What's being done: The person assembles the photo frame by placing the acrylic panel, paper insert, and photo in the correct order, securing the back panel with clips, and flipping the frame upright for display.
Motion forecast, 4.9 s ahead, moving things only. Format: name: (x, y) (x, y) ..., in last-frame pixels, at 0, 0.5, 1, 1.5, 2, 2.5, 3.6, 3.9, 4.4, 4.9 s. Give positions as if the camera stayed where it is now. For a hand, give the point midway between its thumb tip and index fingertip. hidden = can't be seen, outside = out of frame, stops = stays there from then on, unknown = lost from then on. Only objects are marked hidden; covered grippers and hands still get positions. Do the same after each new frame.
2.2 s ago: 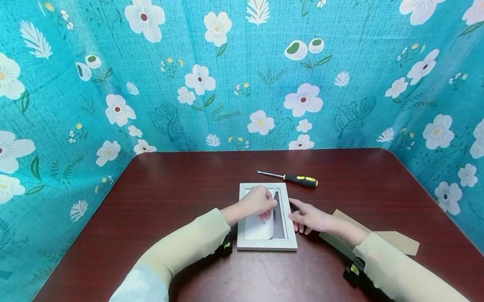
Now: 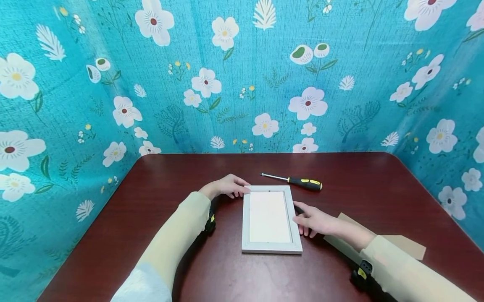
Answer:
brown back panel with stand: (368, 243) (368, 243) (368, 243) (366, 248) (367, 246) (366, 244) (364, 231) (358, 221) (341, 203) (314, 192)
right hand: (296, 211) (323, 207) unknown

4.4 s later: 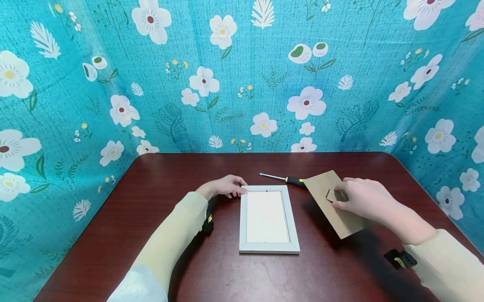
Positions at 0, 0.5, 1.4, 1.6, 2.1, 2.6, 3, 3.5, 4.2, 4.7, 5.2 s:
brown back panel with stand: (338, 203) (312, 192) (275, 189) (271, 193) (266, 201) (267, 206) (267, 209) (267, 213) stops
right hand: (339, 201) (318, 194) (278, 190) (274, 193) (266, 201) (266, 205) (266, 207) (266, 211) (266, 214) (266, 214) (275, 215)

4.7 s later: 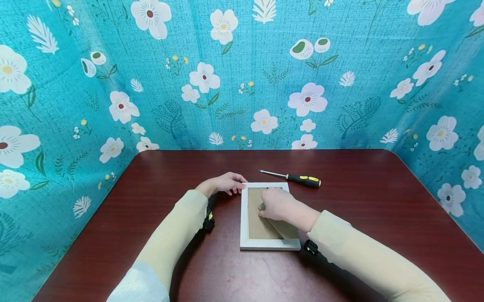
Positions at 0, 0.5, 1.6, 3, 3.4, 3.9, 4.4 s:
black and yellow screwdriver: (292, 177) (292, 177) (292, 177) (291, 177) (292, 176) (306, 167) (318, 195)
right hand: (267, 212) (276, 212) (285, 211) (294, 178) (297, 177) (310, 169) (320, 195)

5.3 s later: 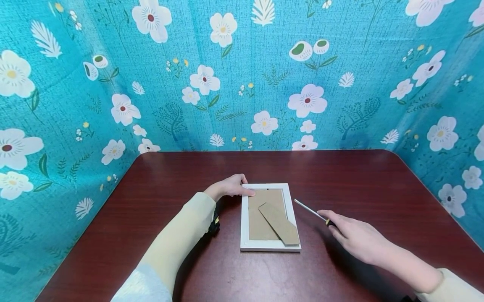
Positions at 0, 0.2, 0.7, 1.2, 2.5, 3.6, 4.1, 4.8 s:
black and yellow screwdriver: (329, 222) (326, 226) (328, 235) (325, 236) (320, 229) (322, 222) (314, 212) (314, 201)
right hand: (326, 223) (324, 227) (325, 234) (322, 236) (317, 233) (320, 225) (318, 219) (312, 205)

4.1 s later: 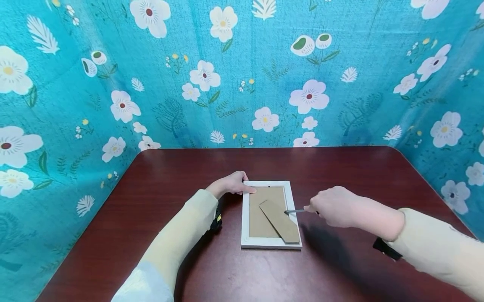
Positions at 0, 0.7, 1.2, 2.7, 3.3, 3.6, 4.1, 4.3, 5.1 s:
black and yellow screwdriver: (315, 210) (316, 199) (315, 197) (302, 192) (303, 191) (303, 190) (302, 189) (302, 188) (299, 204)
right hand: (320, 217) (314, 202) (313, 197) (300, 195) (300, 194) (300, 193) (299, 191) (299, 191) (301, 199)

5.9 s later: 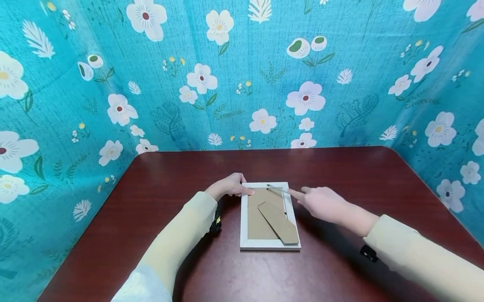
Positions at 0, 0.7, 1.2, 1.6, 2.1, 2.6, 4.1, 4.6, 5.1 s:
black and yellow screwdriver: (300, 197) (291, 200) (281, 197) (278, 196) (280, 200) (287, 204) (284, 197) (276, 194) (273, 194)
right hand: (298, 197) (290, 201) (282, 199) (280, 199) (281, 202) (287, 206) (286, 201) (282, 198) (279, 200)

